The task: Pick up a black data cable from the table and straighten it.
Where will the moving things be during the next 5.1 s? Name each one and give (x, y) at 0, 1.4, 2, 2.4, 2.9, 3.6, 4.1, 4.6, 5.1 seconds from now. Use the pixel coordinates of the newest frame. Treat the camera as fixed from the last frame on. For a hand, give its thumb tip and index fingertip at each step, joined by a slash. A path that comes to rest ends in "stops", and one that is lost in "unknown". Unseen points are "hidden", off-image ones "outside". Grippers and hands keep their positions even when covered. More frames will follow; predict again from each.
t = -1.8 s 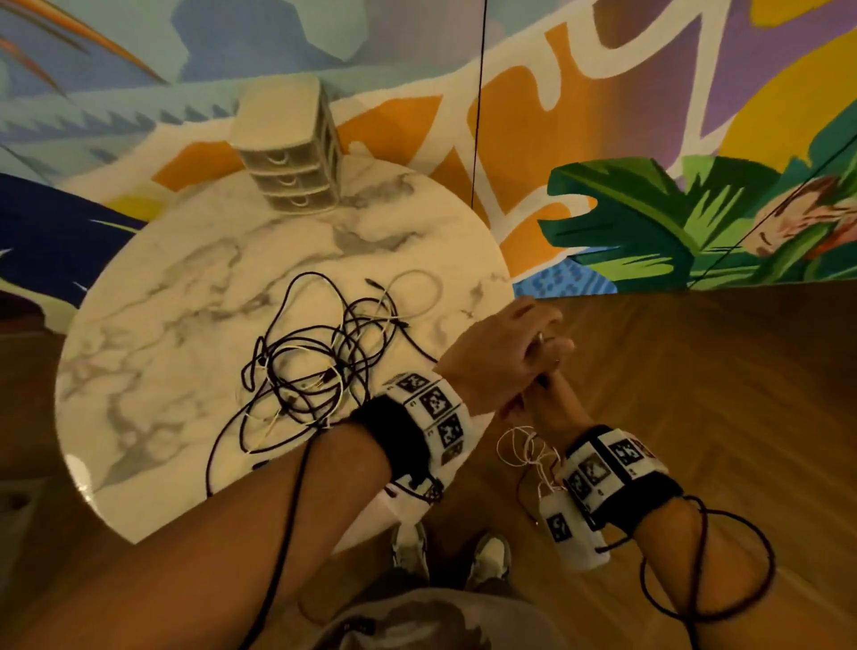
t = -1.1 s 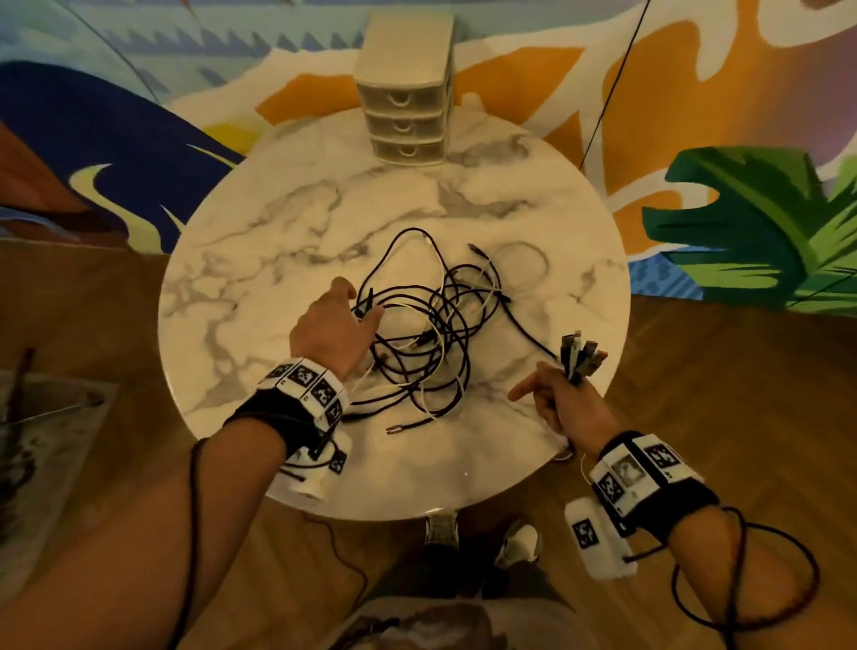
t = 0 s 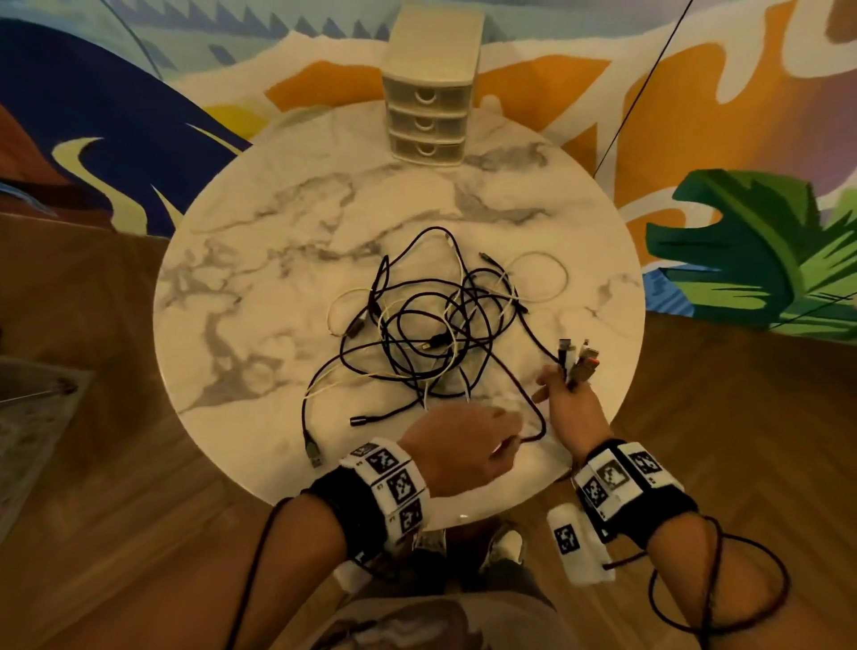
bundle of data cables: (576, 369) (608, 346) (684, 305) (696, 308) (623, 291) (652, 280) (744, 308) (782, 324) (766, 327)
thick black data cable: (516, 386) (562, 399) (565, 356) (565, 359) (578, 399) (575, 289) (611, 361) (632, 398) (637, 411)
left hand: (519, 439)/(506, 439) (514, 284)/(523, 307) (428, 318)/(423, 308) (505, 288)/(478, 280) (498, 275)/(480, 281) (415, 275)/(407, 286) (534, 411)/(523, 410) (733, 290)/(733, 282) (784, 296)/(838, 258)
right hand: (543, 362)/(531, 387) (571, 337)/(542, 356) (619, 288)/(649, 329) (611, 287)/(663, 341) (590, 267)/(566, 283) (615, 274)/(607, 311) (712, 296)/(695, 328) (713, 302)/(684, 330) (679, 321)/(726, 340)

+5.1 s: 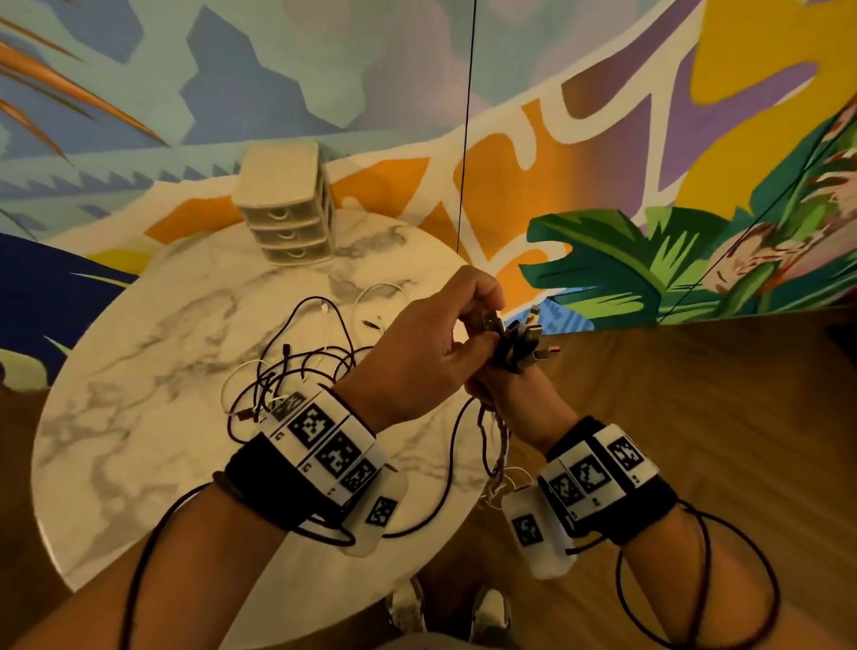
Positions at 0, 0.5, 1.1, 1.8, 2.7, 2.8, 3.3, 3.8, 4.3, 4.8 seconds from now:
bundle of data cables: (513, 351) (515, 344) (549, 375) (664, 404) (723, 340) (727, 344) (716, 317) (626, 369) (564, 378) (528, 392)
thick black data cable: (453, 442) (454, 459) (479, 449) (579, 570) hidden hidden hidden hidden hidden hidden
left hand: (490, 331)/(502, 300) (475, 330)/(488, 284) (418, 506)/(411, 495) (604, 498)/(592, 448) (792, 356)/(741, 349) (797, 352)/(742, 342) (731, 327)/(720, 345) (605, 433)/(587, 401) (613, 377)/(578, 340) (551, 392)/(536, 362)
right hand: (463, 360)/(483, 370) (462, 351)/(471, 387) (503, 377)/(533, 410) (620, 387)/(602, 426) (583, 431)/(601, 456) (589, 412)/(600, 438) (604, 446)/(596, 422) (582, 361)/(553, 370) (520, 380)/(521, 398) (493, 407)/(489, 404)

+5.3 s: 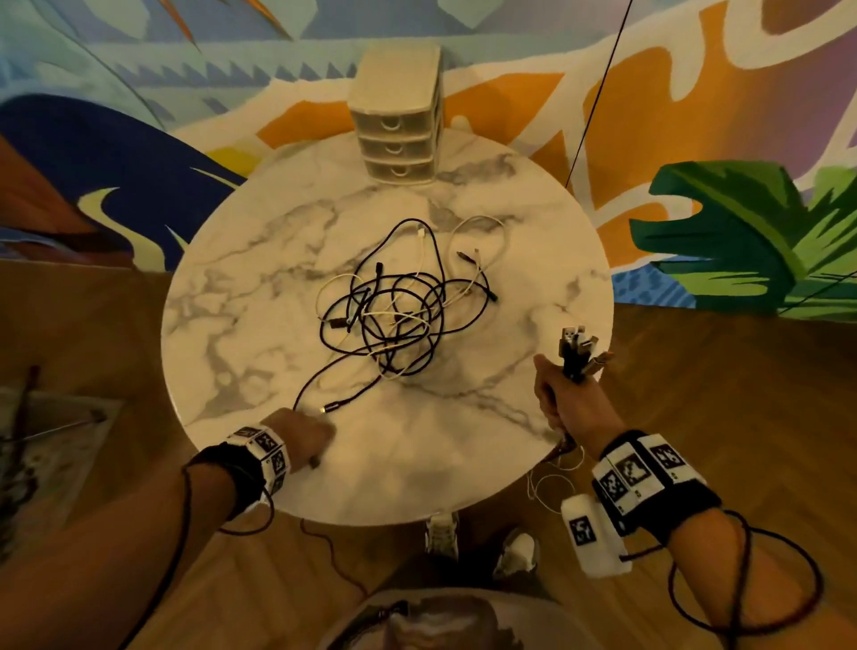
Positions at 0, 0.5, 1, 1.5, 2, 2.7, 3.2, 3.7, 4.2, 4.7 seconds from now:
bundle of data cables: (576, 365) (519, 382) (546, 365) (618, 329) (565, 328) (814, 360) outside outside outside outside
black data cable: (328, 366) (453, 363) (415, 336) (476, 360) (504, 348) (636, 473) hidden hidden hidden hidden
left hand: (319, 452)/(316, 447) (473, 358)/(479, 359) (488, 353)/(500, 333) (402, 326)/(408, 333) (492, 368)/(476, 374) (574, 533)/(544, 510) (855, 417)/outside outside outside outside/(854, 324)
right hand: (536, 353)/(548, 397) (472, 385)/(466, 402) (502, 340)/(489, 383) (566, 301)/(582, 350) (530, 307)/(516, 289) (747, 341)/(778, 386) outside (675, 398)/(699, 433) (674, 429)/(677, 451) (766, 371)/(746, 359)

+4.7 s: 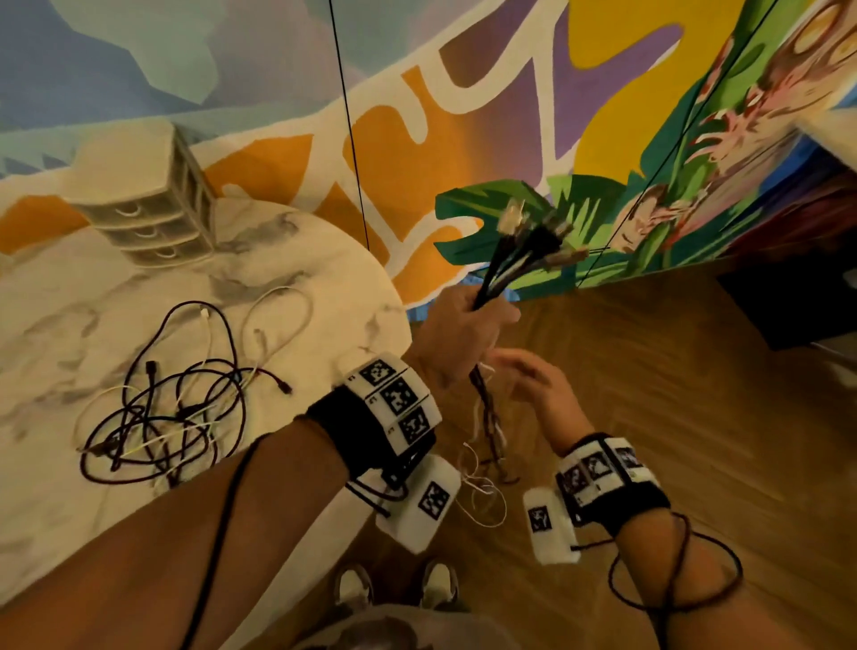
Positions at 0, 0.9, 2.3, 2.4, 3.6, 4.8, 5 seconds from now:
bundle of data cables: (493, 284) (404, 463) (285, 433) (275, 428) (373, 358) (389, 317) (317, 337)
long black data cable: (174, 402) (174, 402) (109, 434) (101, 432) (256, 374) (258, 335) (249, 299)
thin black data cable: (241, 375) (241, 375) (241, 375) (241, 375) (241, 375) (233, 411) (223, 444)
white data cable: (181, 409) (181, 409) (181, 409) (181, 409) (181, 409) (226, 339) (213, 386)
left hand: (521, 306)/(492, 330) (461, 337)/(448, 323) (213, 438)/(209, 428) (214, 430)/(213, 422) (196, 386)/(203, 401) (171, 372)/(182, 369) (171, 342)/(190, 329)
right hand: (493, 370)/(485, 362) (382, 381)/(389, 389) (247, 455)/(227, 473) (235, 445)/(225, 471) (332, 318)/(338, 388) (351, 283)/(314, 300) (271, 322)/(237, 347)

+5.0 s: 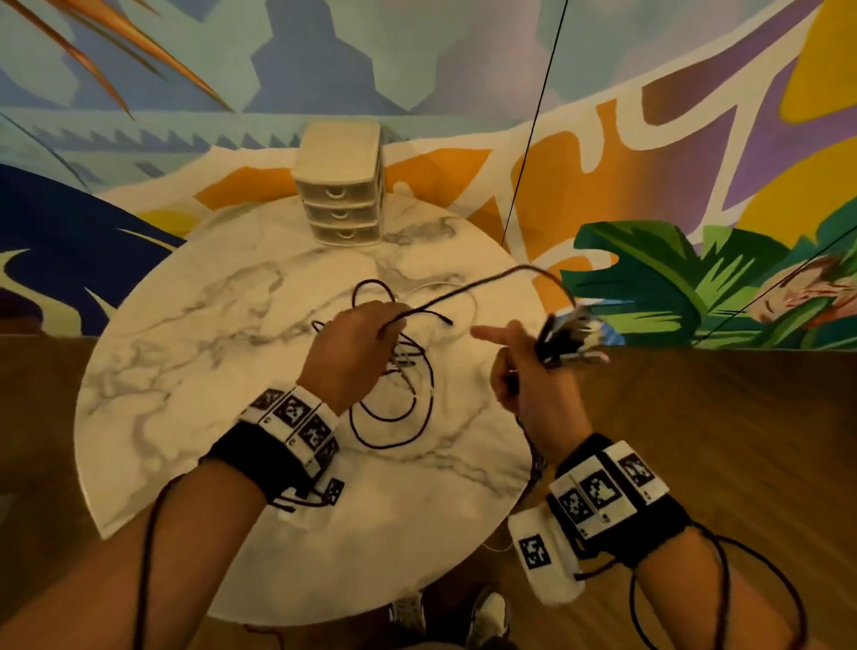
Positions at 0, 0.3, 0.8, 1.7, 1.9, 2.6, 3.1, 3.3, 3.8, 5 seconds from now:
bundle of data cables: (556, 343) (494, 332) (568, 305) (579, 314) (566, 314) (554, 318) (543, 320) (545, 320) (551, 304) (538, 302)
long black data cable: (455, 292) (432, 352) (424, 326) (433, 337) (415, 343) (403, 340) (410, 340) (421, 344) (381, 333) (418, 335)
thin black data cable: (395, 415) (449, 442) (446, 386) (446, 386) (446, 386) (446, 386) (446, 386) (446, 386) (446, 386) (444, 360)
white data cable: (408, 362) (427, 389) (413, 361) (414, 374) (416, 379) (402, 350) (402, 350) (402, 350) (402, 350) (384, 323)
left hand: (401, 316)/(410, 308) (421, 357)/(436, 329) (354, 348)/(356, 335) (381, 367)/(372, 358) (406, 389)/(396, 392) (288, 368)/(277, 352) (354, 341)/(362, 323) (368, 331)/(375, 301) (277, 252)/(273, 280) (351, 291)/(359, 302)
right hand: (514, 320)/(474, 335) (454, 325)/(448, 380) (529, 283)/(496, 329) (554, 290)/(513, 317) (537, 290)/(499, 318) (527, 302)/(498, 325) (517, 304)/(488, 330) (515, 309)/(489, 335) (527, 287)/(499, 316) (512, 291)/(485, 316)

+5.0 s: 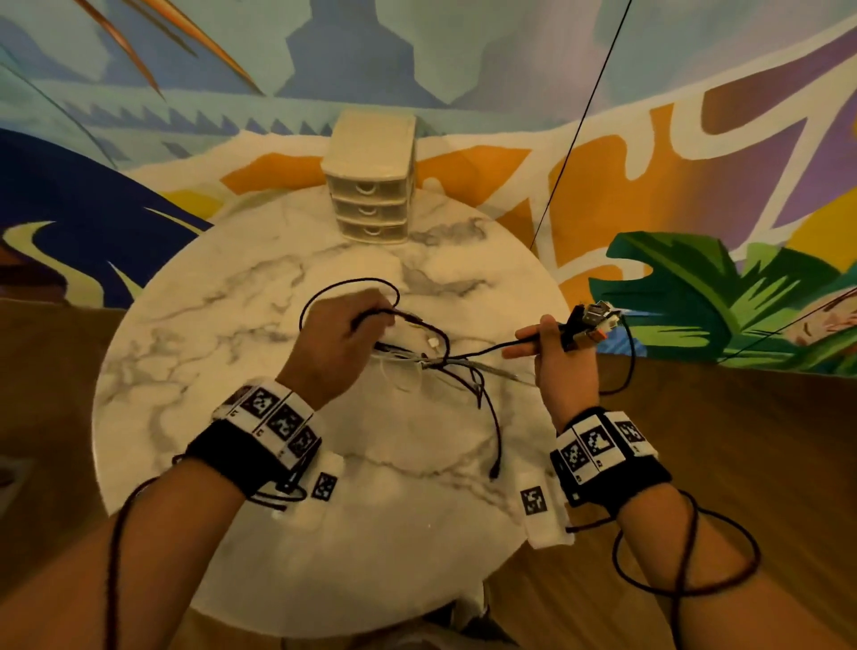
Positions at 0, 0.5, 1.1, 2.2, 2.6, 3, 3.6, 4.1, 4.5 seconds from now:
bundle of data cables: (578, 328) (577, 336) (729, 292) (684, 316) (764, 325) (561, 335) (613, 326) (539, 336) (503, 351)
long black data cable: (449, 357) (426, 375) (499, 343) (496, 313) (510, 264) (517, 326) (493, 354) (506, 284) (564, 292)
thin black data cable: (479, 395) (494, 474) stops
white data cable: (422, 359) (506, 436) stops
left hand: (382, 308)/(390, 320) (284, 244)/(302, 252) (430, 381)/(430, 390) (403, 326)/(398, 335) (379, 304)/(378, 322) (502, 341)/(490, 345) (438, 330)/(423, 339) (469, 340)/(446, 352) (474, 374)/(467, 370)
right hand: (550, 314)/(520, 338) (546, 326)/(518, 352) (697, 258)/(636, 286) (648, 285)/(596, 314) (746, 284)/(663, 283) (515, 321)/(482, 325) (581, 294)/(526, 299) (496, 324)/(475, 331) (470, 353)/(483, 385)

